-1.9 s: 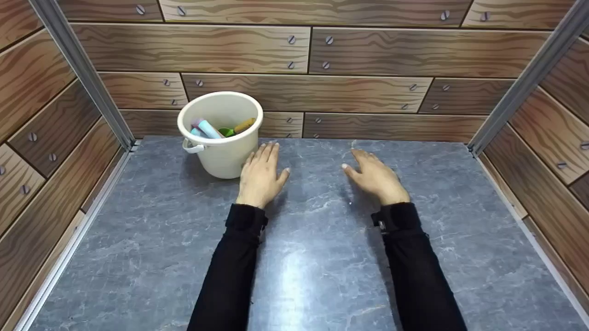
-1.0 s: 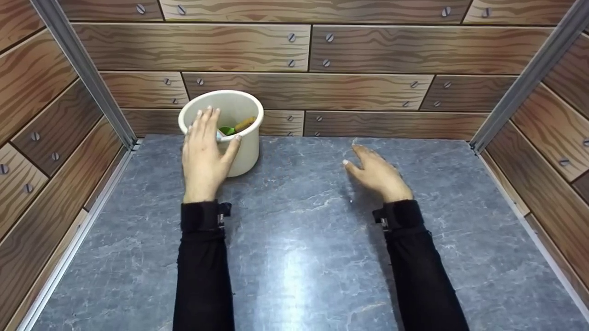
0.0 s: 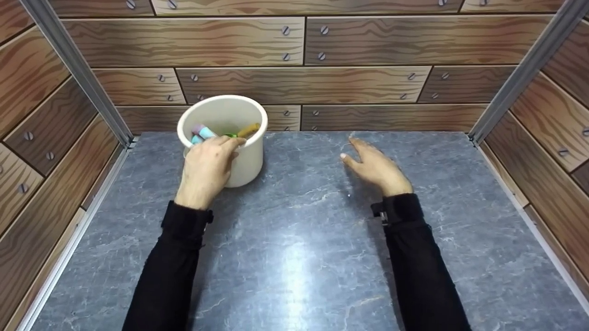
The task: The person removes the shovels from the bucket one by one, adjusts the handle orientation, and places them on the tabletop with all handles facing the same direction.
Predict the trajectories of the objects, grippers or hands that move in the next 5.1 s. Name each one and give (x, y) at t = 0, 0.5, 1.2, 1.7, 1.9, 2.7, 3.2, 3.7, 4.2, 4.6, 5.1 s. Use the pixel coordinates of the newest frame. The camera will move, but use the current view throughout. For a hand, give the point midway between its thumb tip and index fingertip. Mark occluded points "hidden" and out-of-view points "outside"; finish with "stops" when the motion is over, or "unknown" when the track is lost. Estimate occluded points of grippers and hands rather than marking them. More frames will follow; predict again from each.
light blue toy shovel: (209, 133) (209, 133) (209, 133) (209, 133) (209, 133) (222, 142) (232, 137) (234, 133) (230, 121) (235, 105) (264, 95)
left hand: (251, 152) (256, 158) (253, 155) (234, 138) (231, 138) (229, 153) (239, 150) (237, 137) (224, 117) (224, 106) (240, 113)
right hand: (352, 151) (351, 151) (330, 163) (335, 166) (335, 167) (334, 169) (335, 168) (336, 168) (337, 167) stops

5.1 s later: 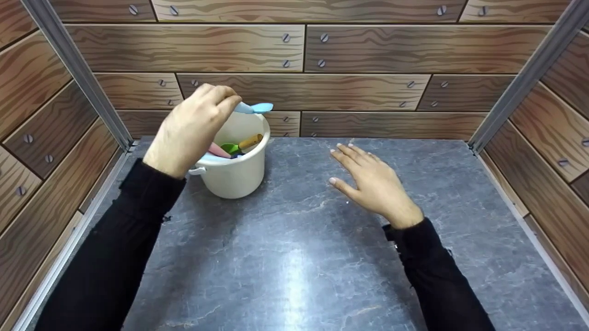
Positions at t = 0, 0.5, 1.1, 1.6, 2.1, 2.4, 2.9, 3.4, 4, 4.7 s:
light blue toy shovel: (248, 109) (267, 115) (287, 131) (304, 145) (316, 157) (320, 164) (320, 173) (323, 174) (344, 162) (378, 151)
left hand: (239, 119) (262, 125) (281, 145) (298, 160) (307, 174) (311, 180) (317, 186) (319, 180) (317, 177) (325, 191)
right hand: (338, 170) (341, 165) (340, 162) (339, 161) (332, 168) (327, 176) (329, 182) (334, 180) (357, 168) (387, 159)

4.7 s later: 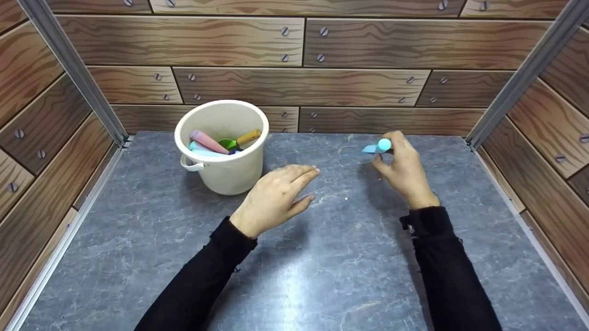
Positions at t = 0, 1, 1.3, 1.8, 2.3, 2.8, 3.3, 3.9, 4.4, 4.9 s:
light blue toy shovel: (378, 147) (409, 151) (409, 153) (407, 153) (405, 156) (403, 158) (403, 159) (399, 155) stops
left hand: (324, 188) (333, 205) (333, 205) (332, 204) (332, 205) (331, 204) (315, 179) (261, 138) (213, 123) (190, 133)
right hand: (386, 155) (415, 159) (415, 160) (415, 159) (413, 168) (408, 176) (406, 167) (396, 156) (379, 153) (363, 155)

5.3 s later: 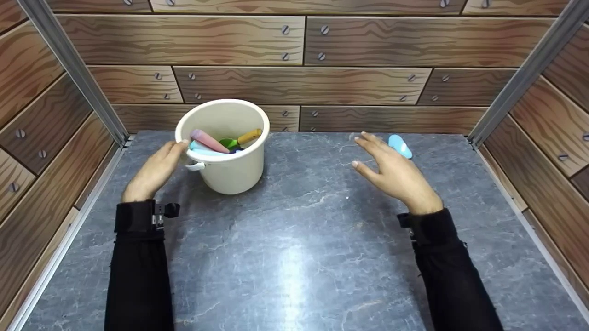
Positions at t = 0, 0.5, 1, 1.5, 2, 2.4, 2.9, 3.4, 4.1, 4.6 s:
white plastic bucket: (225, 147) (225, 147) (235, 144) (247, 150) (248, 151) (248, 151) (249, 150) (253, 149) stops
left hand: (198, 146) (205, 148) (213, 140) (227, 133) (227, 131) (218, 141) (224, 152) (230, 153) (229, 151) (231, 149)

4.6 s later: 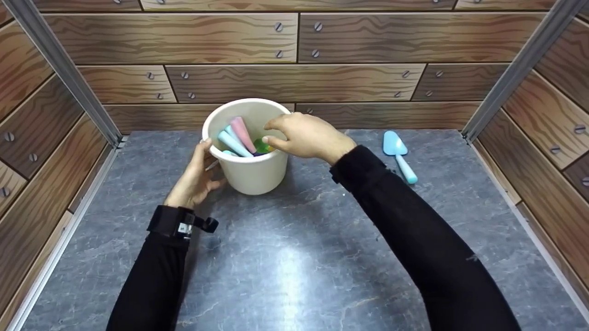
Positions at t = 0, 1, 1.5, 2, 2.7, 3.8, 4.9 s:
green shovel with wooden handle: (264, 146) (255, 146) (253, 144) (258, 142) (259, 133) (268, 109) (315, 98)
right hand: (273, 140) (287, 151) (285, 147) (284, 137) (284, 133) (302, 113) (347, 107)

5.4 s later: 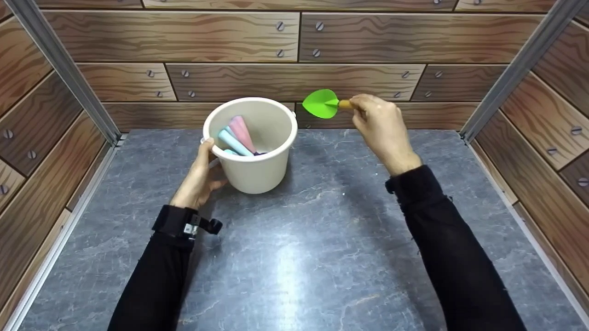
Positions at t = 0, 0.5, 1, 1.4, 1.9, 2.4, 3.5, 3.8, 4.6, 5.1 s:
green shovel with wooden handle: (337, 104) (351, 113) (362, 123) (369, 131) (375, 135) (376, 139) (374, 147) (370, 148) (368, 150) (366, 146)
right hand: (361, 113) (372, 121) (380, 128) (385, 135) (388, 141) (386, 146) (383, 157) (381, 161) (377, 167) (372, 158)

